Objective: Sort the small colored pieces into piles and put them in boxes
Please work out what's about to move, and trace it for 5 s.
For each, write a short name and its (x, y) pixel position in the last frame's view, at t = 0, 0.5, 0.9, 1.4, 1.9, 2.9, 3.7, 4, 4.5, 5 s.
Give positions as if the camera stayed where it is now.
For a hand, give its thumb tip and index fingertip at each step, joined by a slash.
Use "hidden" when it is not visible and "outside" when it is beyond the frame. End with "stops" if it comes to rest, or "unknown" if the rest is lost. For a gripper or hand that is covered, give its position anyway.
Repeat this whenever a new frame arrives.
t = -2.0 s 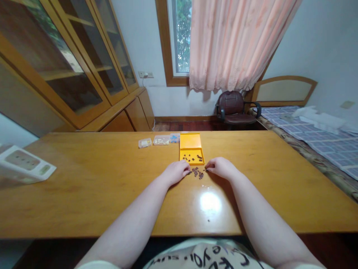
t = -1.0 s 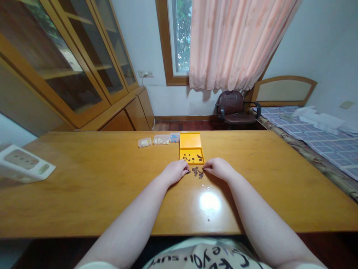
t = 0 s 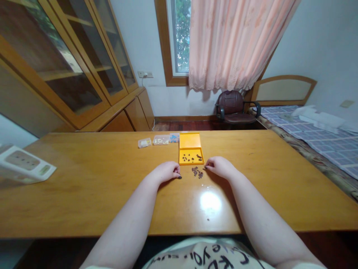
left hand: (179, 177)/(178, 175) (180, 170)/(179, 172) (184, 162)/(185, 158) (189, 172)/(192, 171) (187, 170)/(187, 170) (183, 159)/(185, 156) (190, 171)/(190, 171) (189, 166)/(189, 166) (194, 176)/(195, 175) (192, 172)/(193, 172)
right hand: (206, 167)/(207, 168) (205, 168)/(205, 171) (204, 167)/(205, 170) (202, 166)/(201, 167) (203, 171)/(201, 173) (201, 173)/(201, 174) (199, 170)/(200, 172) (201, 177)/(197, 178) (199, 174)/(198, 176) (206, 166)/(204, 165)

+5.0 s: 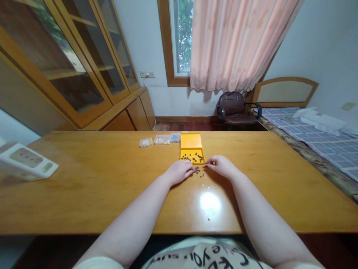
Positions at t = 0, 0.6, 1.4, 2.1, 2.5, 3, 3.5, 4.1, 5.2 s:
left hand: (193, 172)/(194, 172) (198, 175)/(198, 174) (187, 159)/(188, 158) (195, 172)/(194, 172) (194, 167)/(193, 167) (194, 172)/(196, 170) (194, 172)/(194, 172) (189, 164)/(190, 162) (190, 164)/(191, 162)
right hand: (207, 166)/(205, 165) (206, 172)/(203, 174) (204, 171)/(204, 174) (202, 168)/(198, 168) (202, 169)/(197, 167) (202, 169)/(199, 168) (203, 168)/(202, 171) (202, 167)/(202, 168) (201, 172)/(198, 172)

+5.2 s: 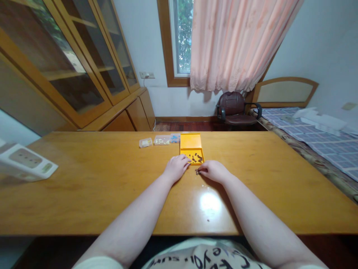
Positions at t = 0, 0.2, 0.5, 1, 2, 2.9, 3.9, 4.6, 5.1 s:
yellow hinged box: (191, 152) (191, 152) (191, 152) (191, 152) (191, 152) (191, 152) (192, 153) (201, 159) (191, 161)
left hand: (189, 164)/(190, 163) (196, 173)/(197, 173) (194, 173)/(194, 173) (192, 172)/(192, 172) (193, 170)/(193, 170) (187, 161)/(188, 156) (185, 161)/(181, 148) (192, 173)/(190, 152) (184, 159)/(181, 148)
right hand: (200, 172)/(198, 172) (200, 171)/(200, 173) (201, 171)/(200, 173) (201, 161)/(200, 160) (198, 172)/(196, 174) (199, 171)/(199, 172) (206, 154)/(207, 150) (220, 146)/(214, 147) (204, 158)/(199, 157)

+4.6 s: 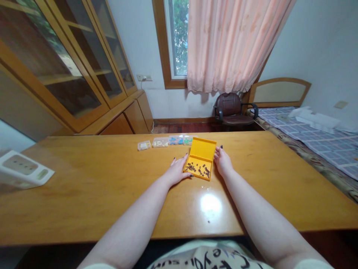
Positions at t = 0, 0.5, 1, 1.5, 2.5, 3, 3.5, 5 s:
yellow hinged box: (200, 161) (190, 162) (188, 163) (207, 152) (208, 140) stops
left hand: (191, 175)/(189, 154) (183, 161)/(180, 150) (183, 162)/(183, 156) (177, 161)/(168, 152) (170, 149)/(166, 140) (173, 150)/(170, 141) (172, 151)/(170, 142) unknown
right hand: (218, 147)/(212, 148) (203, 159)/(198, 158) (194, 171)/(191, 162) (215, 158)/(209, 152) (208, 148)/(212, 140) (206, 150)/(209, 142) stops

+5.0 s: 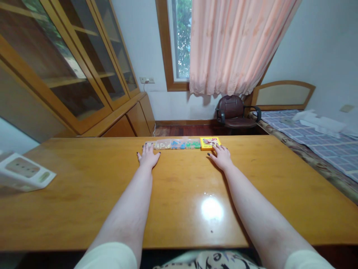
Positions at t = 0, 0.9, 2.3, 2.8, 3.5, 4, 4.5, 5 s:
clear box of green pieces: (193, 143) (193, 143) (195, 144) (195, 141) (210, 141) stops
clear box of blue pieces: (178, 144) (178, 144) (178, 144) (178, 144) (178, 144) (184, 144) (212, 136) (213, 138)
right hand: (209, 154)/(213, 146) (210, 152)/(215, 143) (211, 151)/(214, 147) (212, 150)/(214, 146) (212, 148)/(215, 141) (211, 148)/(215, 141) (210, 149)/(217, 140) (213, 146)/(222, 141)

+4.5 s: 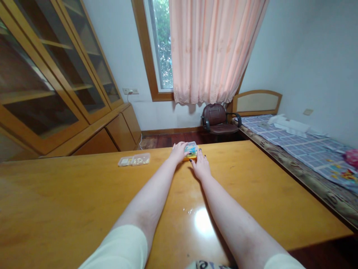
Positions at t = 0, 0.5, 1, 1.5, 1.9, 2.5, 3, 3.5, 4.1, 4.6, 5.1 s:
yellow hinged box: (191, 156) (192, 155) (191, 160) (190, 161) (190, 161) (190, 161) (190, 161) (190, 161) (190, 161) (191, 160) (200, 163)
clear box of green pieces: (192, 153) (192, 153) (191, 157) (192, 156) (192, 156) (192, 156) (192, 156) (192, 156) (192, 156) (192, 157) (201, 159)
clear box of blue pieces: (190, 148) (190, 149) (191, 153) (193, 153) (193, 153) (193, 153) (193, 153) (193, 153) (193, 153) (192, 153) (201, 157)
clear box of white pieces: (141, 159) (141, 159) (141, 159) (142, 158) (161, 163) (192, 147) (191, 148) (191, 148) (191, 148) (192, 148) (202, 151)
small clear box of pale pieces: (125, 161) (125, 161) (125, 161) (125, 161) (125, 161) (125, 161) (125, 163) (160, 146) (192, 142) (191, 143) (201, 146)
left hand: (189, 152)/(188, 143) (184, 150)/(179, 144) (187, 159)/(182, 150) (151, 161)/(144, 153) (162, 167)/(165, 159) (194, 152)/(193, 142) (128, 167)/(125, 159) (163, 151)/(159, 142) (195, 146)/(189, 136) (177, 169)/(174, 160) (178, 170)/(176, 164)
right hand: (191, 159)/(198, 150) (194, 157)/(204, 150) (199, 156)/(200, 152) (199, 156)/(198, 152) (199, 156)/(200, 152) (199, 156)/(201, 151) (199, 156)/(200, 151) (198, 156)/(199, 151) (198, 156)/(199, 152) (191, 164)/(201, 152) (205, 166)/(214, 157)

